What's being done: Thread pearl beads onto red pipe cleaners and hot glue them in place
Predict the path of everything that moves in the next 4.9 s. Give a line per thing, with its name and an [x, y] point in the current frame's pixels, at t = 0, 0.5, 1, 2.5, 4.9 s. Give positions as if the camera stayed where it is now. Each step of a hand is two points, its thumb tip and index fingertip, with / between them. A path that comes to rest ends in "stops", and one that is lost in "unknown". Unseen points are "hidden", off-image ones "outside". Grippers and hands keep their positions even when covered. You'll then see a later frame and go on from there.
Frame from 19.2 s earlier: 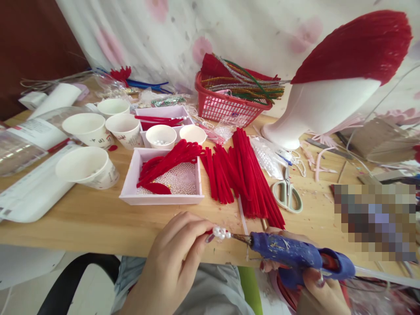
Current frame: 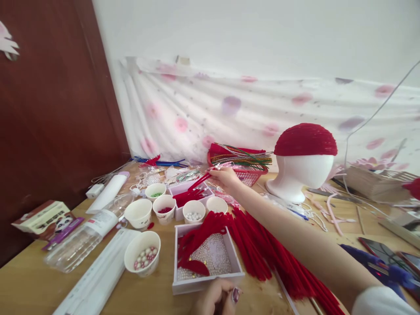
red pipe cleaner: hidden hidden [269, 217] [290, 261] [299, 276]
right hand: [205, 163]/[205, 163] [238, 204]/[238, 202] [253, 209]/[251, 207] [298, 273]/[286, 271] unknown

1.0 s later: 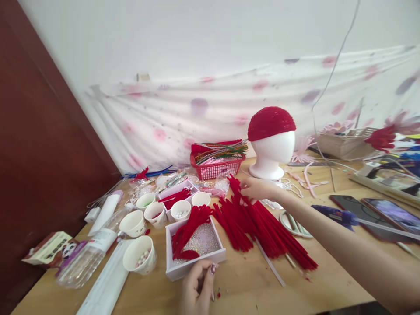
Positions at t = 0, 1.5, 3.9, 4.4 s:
red pipe cleaner: [245, 198] [261, 229] [250, 236] hidden
left hand: [216, 263]/[219, 272] [195, 205]/[191, 199] [229, 234]/[227, 241] [199, 205]/[206, 210]
right hand: [231, 195]/[231, 193] [265, 236]/[261, 238] unknown

